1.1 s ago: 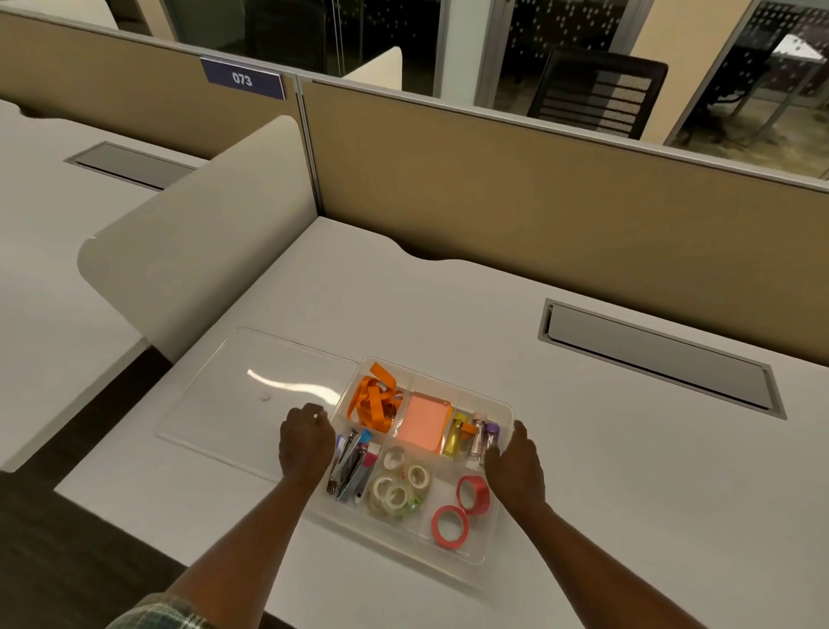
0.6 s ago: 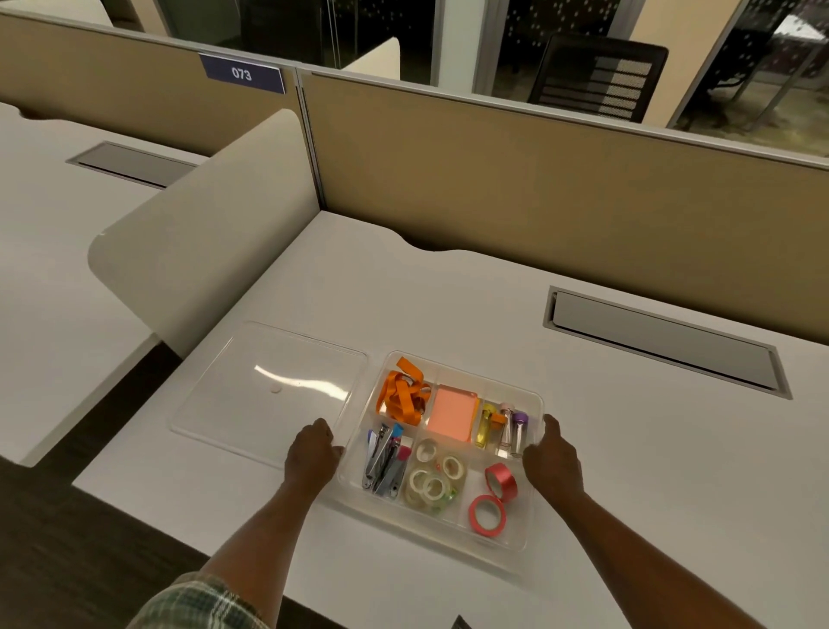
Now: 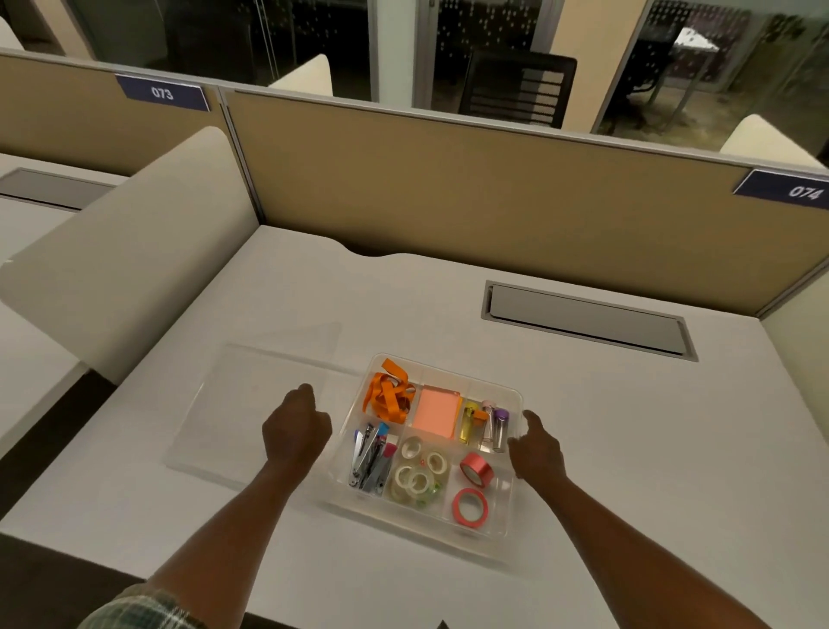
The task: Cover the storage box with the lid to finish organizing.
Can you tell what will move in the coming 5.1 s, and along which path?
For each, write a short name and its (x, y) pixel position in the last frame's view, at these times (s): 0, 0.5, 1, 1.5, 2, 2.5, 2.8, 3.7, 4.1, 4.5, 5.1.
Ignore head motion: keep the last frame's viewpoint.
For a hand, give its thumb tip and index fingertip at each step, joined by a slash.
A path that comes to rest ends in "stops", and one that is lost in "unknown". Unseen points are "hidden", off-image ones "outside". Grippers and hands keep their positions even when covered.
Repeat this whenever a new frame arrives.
clear plastic lid: (266, 412) (457, 266) (494, 368) (440, 442) (434, 432) (433, 433) (431, 436) (432, 431) (433, 430) (433, 430) (391, 412)
clear storage box with stationery: (425, 451) (425, 451) (425, 451) (425, 451) (425, 451) (425, 451) (425, 451) (425, 451) (425, 451) (425, 451) (392, 433)
left hand: (308, 422)/(309, 414) (447, 350)/(442, 355) (415, 377)/(414, 355) (349, 436)/(353, 413) (345, 431)/(349, 413) (347, 430)/(347, 425) (349, 435)/(346, 432) (417, 406)/(406, 361) (420, 409)/(406, 358) (413, 465)/(391, 406) (396, 449)/(377, 399)
right hand: (511, 440)/(525, 416) (544, 400)/(552, 393) (585, 394)/(578, 402) (519, 477)/(521, 471) (517, 461)/(519, 452) (516, 470)/(516, 466) (515, 478)/(511, 486) (465, 415)/(492, 380) (464, 415)/(493, 379) (460, 464)/(496, 421) (417, 440)/(450, 400)

